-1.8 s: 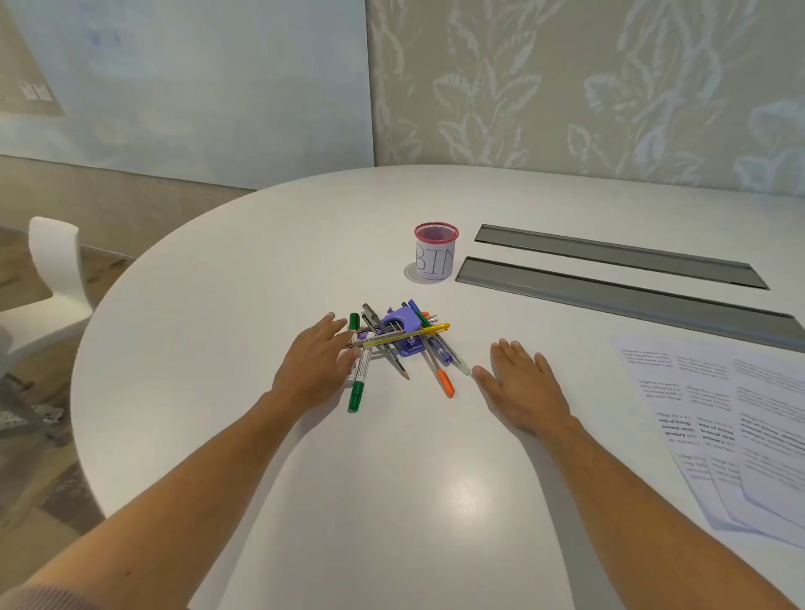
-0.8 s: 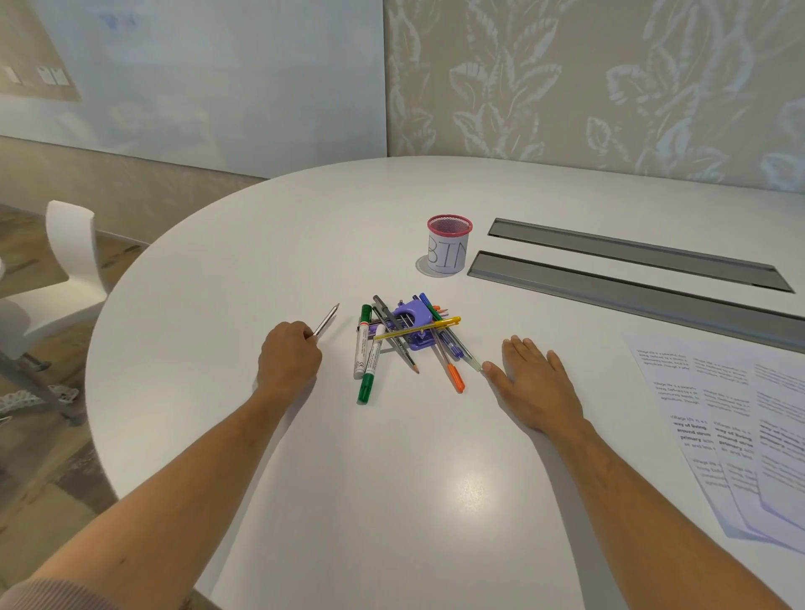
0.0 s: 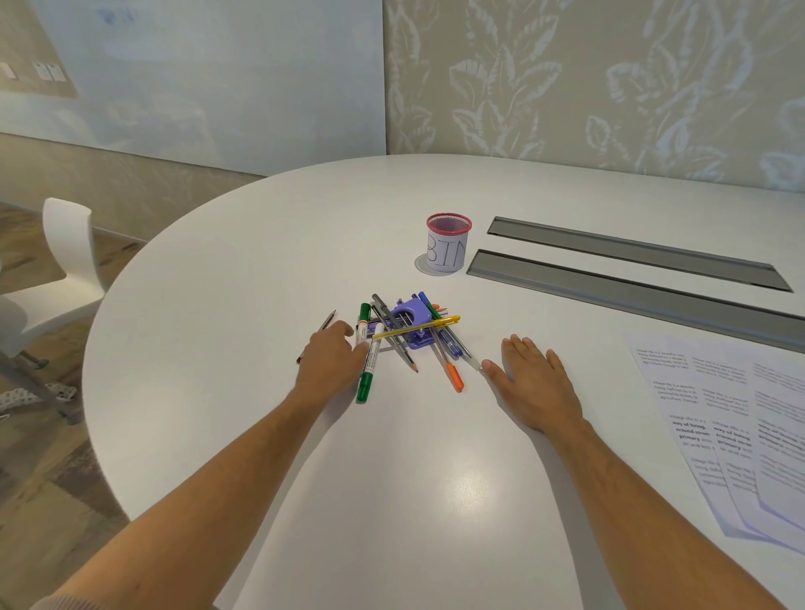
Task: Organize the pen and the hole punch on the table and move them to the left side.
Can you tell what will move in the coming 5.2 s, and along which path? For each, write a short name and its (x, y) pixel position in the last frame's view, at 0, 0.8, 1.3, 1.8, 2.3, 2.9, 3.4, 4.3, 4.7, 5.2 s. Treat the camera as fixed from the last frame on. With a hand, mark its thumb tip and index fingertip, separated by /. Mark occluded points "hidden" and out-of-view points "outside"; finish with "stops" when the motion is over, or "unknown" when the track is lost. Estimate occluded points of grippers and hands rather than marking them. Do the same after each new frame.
white marker with green cap: (362, 332) (304, 318) (298, 320) (309, 325) stops
white marker with green cap: (370, 365) (370, 365) (370, 365) (370, 364) (351, 347) (315, 325) (323, 331) (343, 346) stops
yellow-capped pen: (415, 327) (415, 327) (415, 327) (415, 327) (415, 327) (415, 327) (418, 327) (344, 319) (358, 309) (357, 308)
left hand: (362, 338)/(350, 330) (303, 334)/(297, 326) (303, 330)/(296, 322) (381, 345)/(361, 335) (350, 345)/(342, 332) (317, 332)/(309, 325) (390, 336)/(392, 331) (328, 331)/(322, 325) (353, 340)/(349, 331) (358, 341)/(364, 321)

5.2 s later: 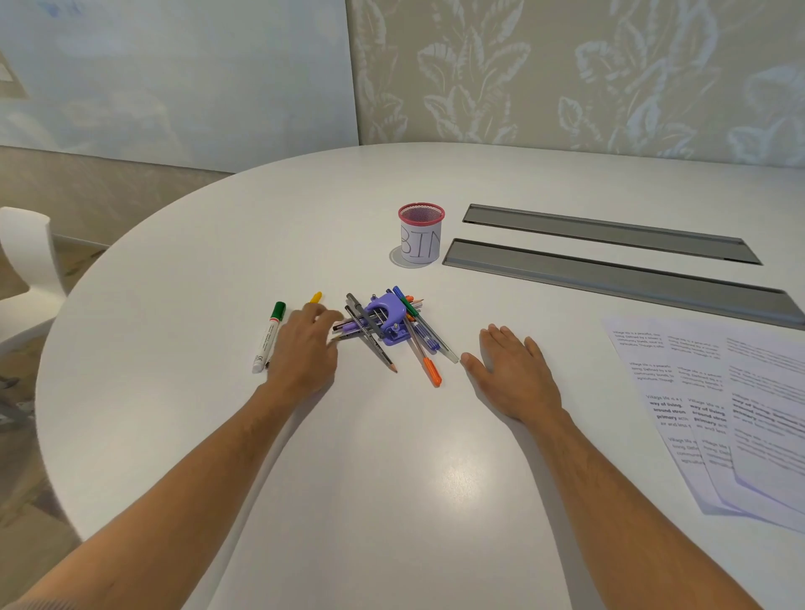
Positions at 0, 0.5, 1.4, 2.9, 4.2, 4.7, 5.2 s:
gray pen and pencil bunch: (370, 332) (363, 340) (306, 336) (326, 341) stops
bunch of orange, blue and green pens: (423, 335) (423, 335) (423, 335) (426, 335) (326, 320) (296, 336) (306, 309)
left hand: (331, 341)/(336, 319) (363, 347)/(369, 336) (295, 340)/(310, 336) (424, 341)/(437, 328) (311, 315)/(333, 315) (295, 337)/(315, 336) (340, 318)/(340, 305)

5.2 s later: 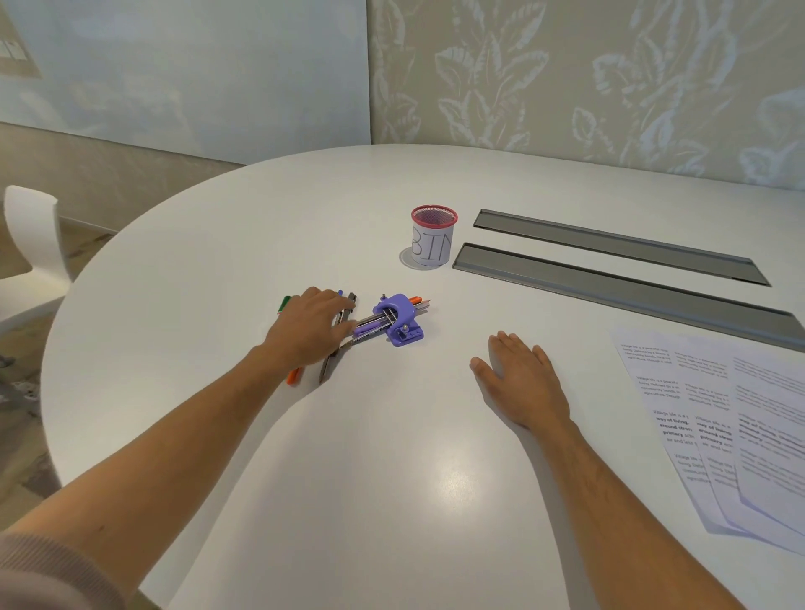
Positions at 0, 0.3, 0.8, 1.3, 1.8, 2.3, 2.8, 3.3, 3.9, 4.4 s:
purple pen and pencil bunch: (377, 322) (382, 319) (365, 325) (353, 333) (329, 328) (322, 328) (324, 325) (321, 317) (340, 351) (340, 351)
orange-capped pen and pencil: (392, 316) (392, 316) (392, 316) (392, 316) (392, 316) (392, 316) (392, 316) (392, 316) (363, 328) (329, 309)
left hand: (351, 316)/(350, 303) (372, 329)/(367, 322) (354, 331)/(352, 324) (339, 339)/(333, 335) (309, 333)/(305, 328) (299, 333)/(294, 325) (292, 326)/(289, 328) (311, 318)/(307, 316) (352, 336)/(338, 341) (312, 318)/(300, 330)

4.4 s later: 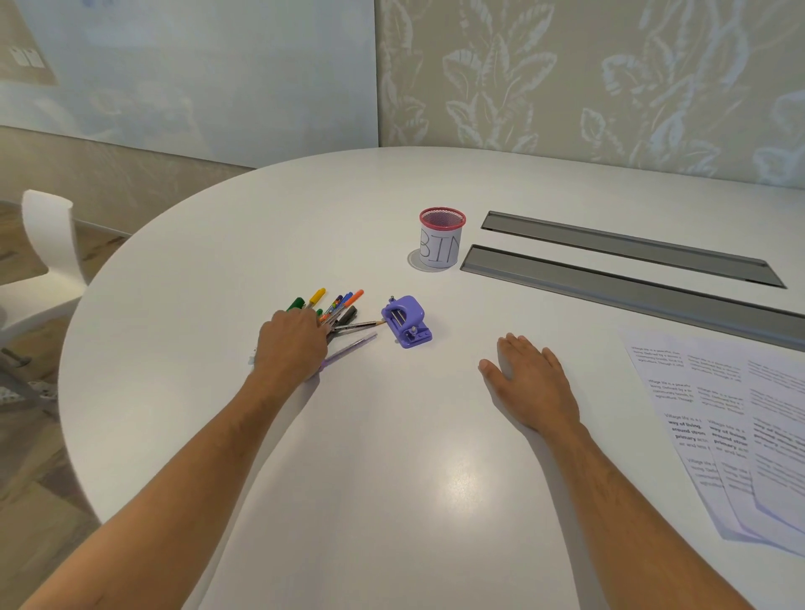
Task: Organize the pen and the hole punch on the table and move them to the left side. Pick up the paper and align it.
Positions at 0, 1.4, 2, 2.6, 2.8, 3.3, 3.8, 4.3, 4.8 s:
orange-capped pen and pencil: (340, 311) hidden hidden (358, 314) stops
purple hole punch: (407, 321) (412, 328) (448, 327) (542, 377) (548, 383) stops
stack of printed paper sheets: (733, 433) (733, 433) (733, 433) (733, 433) (733, 433) (733, 433) (733, 433) outside outside
left hand: (321, 319)/(310, 332) (397, 321)/(427, 317) (444, 320)/(450, 315) (542, 358)/(538, 357) (543, 362)/(539, 361) (540, 361)/(533, 361) (699, 396)/(646, 361) (758, 408)/(700, 380) (707, 404)/(670, 378)
right hand: (489, 361)/(504, 337) (488, 361)/(505, 338) (491, 361)/(503, 348) (639, 385)/(649, 363) (722, 406)/(734, 387) (780, 446)/(794, 429) (777, 447)/(788, 428) (777, 446)/(787, 428) (769, 444)/(778, 428)

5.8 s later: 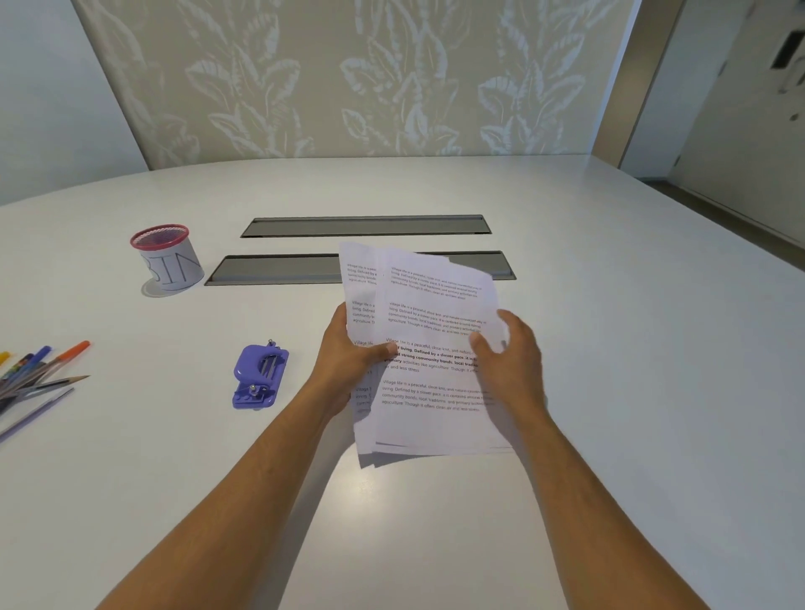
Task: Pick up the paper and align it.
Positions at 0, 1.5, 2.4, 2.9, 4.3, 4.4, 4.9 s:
stack of printed paper sheets: (428, 352) (440, 289) (443, 291) (451, 281) (454, 335) (451, 341) (439, 310)
left hand: (398, 347)/(375, 311) (397, 297)/(369, 257) (400, 317)/(384, 290) (405, 312)/(402, 298) (330, 314)/(320, 299) (342, 325)/(338, 310) (343, 307)/(331, 291)
right hand: (473, 334)/(497, 310) (479, 319)/(486, 284) (479, 344)/(485, 313) (479, 345)/(484, 316) (534, 355)/(528, 333) (536, 355)/(529, 334) (522, 324)/(525, 301)

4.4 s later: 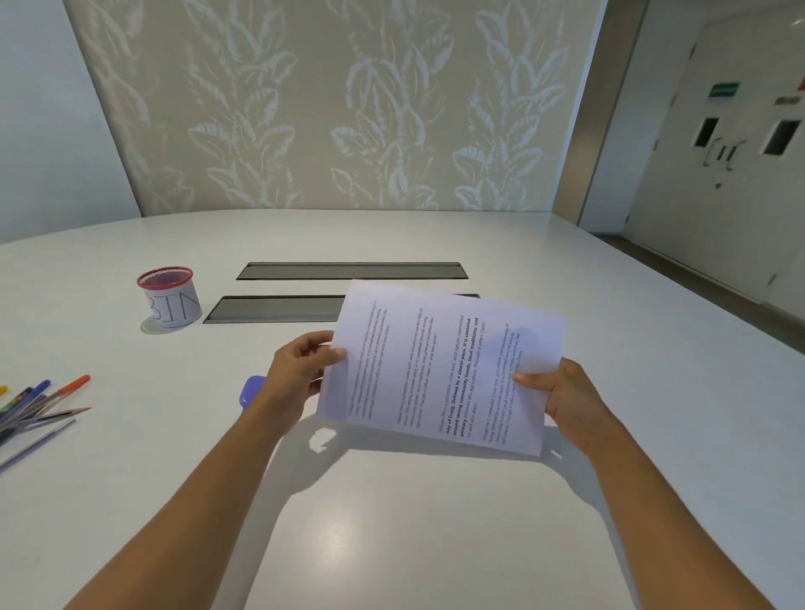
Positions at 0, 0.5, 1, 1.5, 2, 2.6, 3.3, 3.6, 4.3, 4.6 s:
stack of printed paper sheets: (439, 369) (428, 341) (418, 352) (420, 347) (433, 327) (447, 321) (417, 321) (419, 318) (414, 305) (407, 294)
left hand: (344, 354)/(338, 342) (346, 338)/(335, 324) (344, 358)/(334, 337) (342, 357)/(332, 340) (362, 359)/(350, 338) (349, 353)/(328, 331) (370, 329)/(364, 309) (365, 332)/(360, 314) (360, 337)/(356, 318) (367, 339)/(356, 317)
right hand: (512, 379)/(505, 362) (499, 352)/(500, 333) (482, 369)/(484, 352) (485, 377)/(488, 360) (491, 361)/(498, 342) (486, 338)/(484, 313) (458, 334)/(455, 310) (457, 339)/(457, 316) (454, 358)/(460, 345) (471, 366)/(469, 358)

